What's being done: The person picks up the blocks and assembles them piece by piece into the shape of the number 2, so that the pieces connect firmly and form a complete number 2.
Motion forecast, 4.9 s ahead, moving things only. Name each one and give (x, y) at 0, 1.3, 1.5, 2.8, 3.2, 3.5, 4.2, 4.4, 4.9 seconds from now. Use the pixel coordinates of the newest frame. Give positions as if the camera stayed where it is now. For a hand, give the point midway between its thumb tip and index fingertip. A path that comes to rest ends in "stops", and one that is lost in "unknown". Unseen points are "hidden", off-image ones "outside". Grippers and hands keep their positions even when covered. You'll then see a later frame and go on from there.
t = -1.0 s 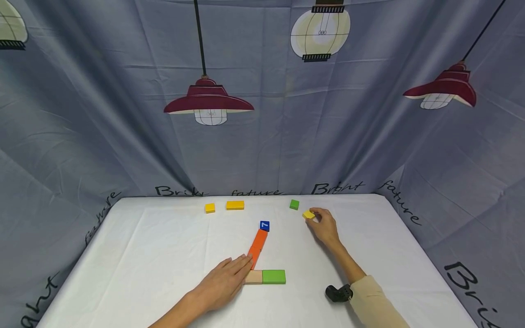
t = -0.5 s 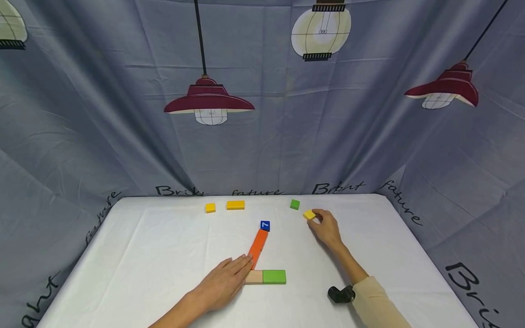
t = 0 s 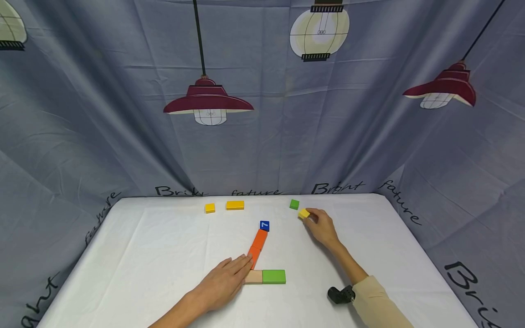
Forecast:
small yellow square block: (304, 214) (272, 211) (269, 212) (263, 216) stops
right hand: (311, 215) (278, 211) (275, 212) (270, 216) (270, 216) (269, 216) (271, 216) (274, 214) (293, 205)

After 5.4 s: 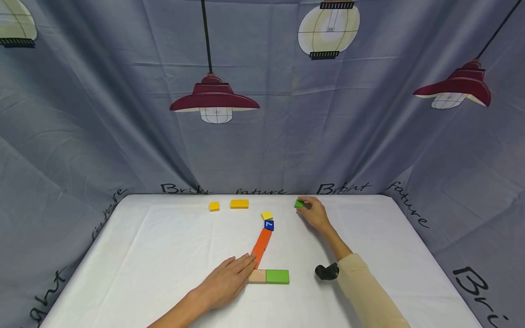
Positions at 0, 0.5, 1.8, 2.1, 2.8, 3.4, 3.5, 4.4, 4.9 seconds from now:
small green square block: (299, 204) (299, 204) (280, 204) (275, 204) (267, 205) (265, 205) (264, 205) (261, 207) (261, 208)
right hand: (304, 204) (307, 204) (286, 203) (280, 203) (273, 205) (271, 204) stops

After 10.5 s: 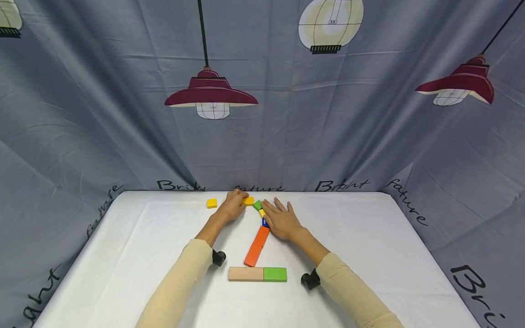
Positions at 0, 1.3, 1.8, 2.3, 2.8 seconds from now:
small yellow square block: (211, 203) (212, 203) (219, 202) (229, 202) (231, 202)
left hand: (251, 200) (217, 202) (226, 201) (236, 202) (238, 203)

